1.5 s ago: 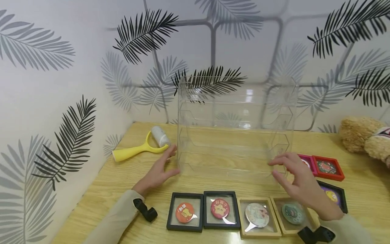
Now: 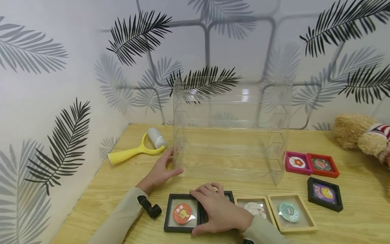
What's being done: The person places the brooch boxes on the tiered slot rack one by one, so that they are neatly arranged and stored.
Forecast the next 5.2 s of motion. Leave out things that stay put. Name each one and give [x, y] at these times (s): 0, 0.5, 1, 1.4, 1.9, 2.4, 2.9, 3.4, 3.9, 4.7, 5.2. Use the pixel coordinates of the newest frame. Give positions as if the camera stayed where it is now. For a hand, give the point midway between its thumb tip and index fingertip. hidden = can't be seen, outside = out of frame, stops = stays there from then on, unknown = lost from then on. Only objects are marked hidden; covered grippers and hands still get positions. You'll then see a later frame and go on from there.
black box with orange thumbs-up brooch: [182, 213] [180, 215] [181, 220] [197, 167] [204, 98] [206, 64] [206, 84] stops
right hand: [191, 203] [188, 201] [186, 196] [206, 150] [217, 90] [217, 61] [214, 78] [229, 81] [237, 129] [224, 200] [219, 202]

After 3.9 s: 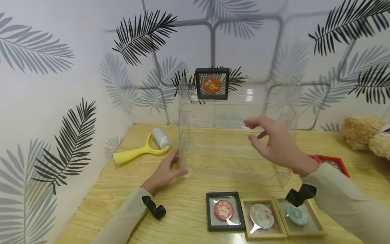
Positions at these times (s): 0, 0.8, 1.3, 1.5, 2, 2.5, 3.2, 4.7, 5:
black box with red star brooch: [225, 211] [225, 211] [223, 213] [219, 207] [232, 195] [250, 147] [267, 72] [260, 84] [260, 84]
right hand: [243, 130] [229, 201] [224, 204] [222, 199] [237, 176] [254, 133] [272, 66] [278, 122] [273, 148]

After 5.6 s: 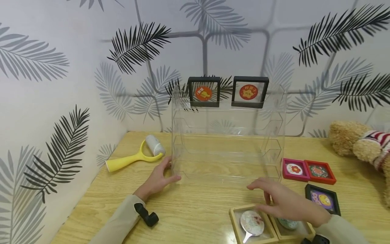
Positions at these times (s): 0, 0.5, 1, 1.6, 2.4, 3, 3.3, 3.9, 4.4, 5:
tan box with white brooch: [253, 224] [253, 224] [248, 215] [232, 180] [216, 111] [205, 118] stops
right hand: [247, 191] [251, 214] [247, 207] [239, 174] [222, 103] [209, 111] [215, 112] [236, 145] [260, 171] [272, 193]

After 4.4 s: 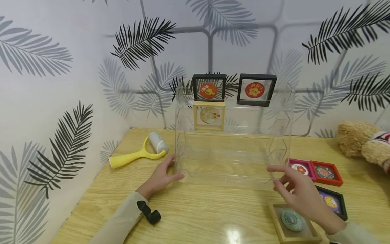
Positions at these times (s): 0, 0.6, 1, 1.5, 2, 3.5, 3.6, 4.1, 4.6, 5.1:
tan box with teal brooch: [293, 221] [293, 221] [293, 221] [297, 224] [289, 214] [255, 109] [254, 110] [250, 118] stops
right hand: [265, 171] [277, 194] [281, 208] [288, 212] [281, 199] [263, 105] [262, 106] [259, 109] [284, 114] [299, 137]

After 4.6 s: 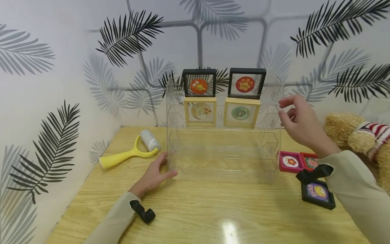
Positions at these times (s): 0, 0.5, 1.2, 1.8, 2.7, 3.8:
pink box with flower brooch: [291, 162] [291, 162] [291, 162] [290, 161] [317, 129] [208, 134]
right hand: [273, 109] [288, 130] [289, 157] [285, 158] [319, 124] [213, 129]

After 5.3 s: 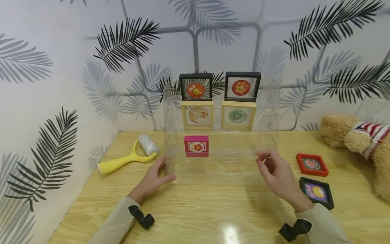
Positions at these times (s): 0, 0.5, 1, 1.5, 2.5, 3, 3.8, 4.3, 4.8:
red box with green floral brooch: [312, 165] [312, 165] [312, 165] [312, 165] [317, 157] [314, 149] [259, 138] [235, 143] [236, 144]
right hand: [253, 156] [294, 140] [312, 150] [312, 158] [311, 156] [308, 149] [265, 134] [241, 137] [245, 138]

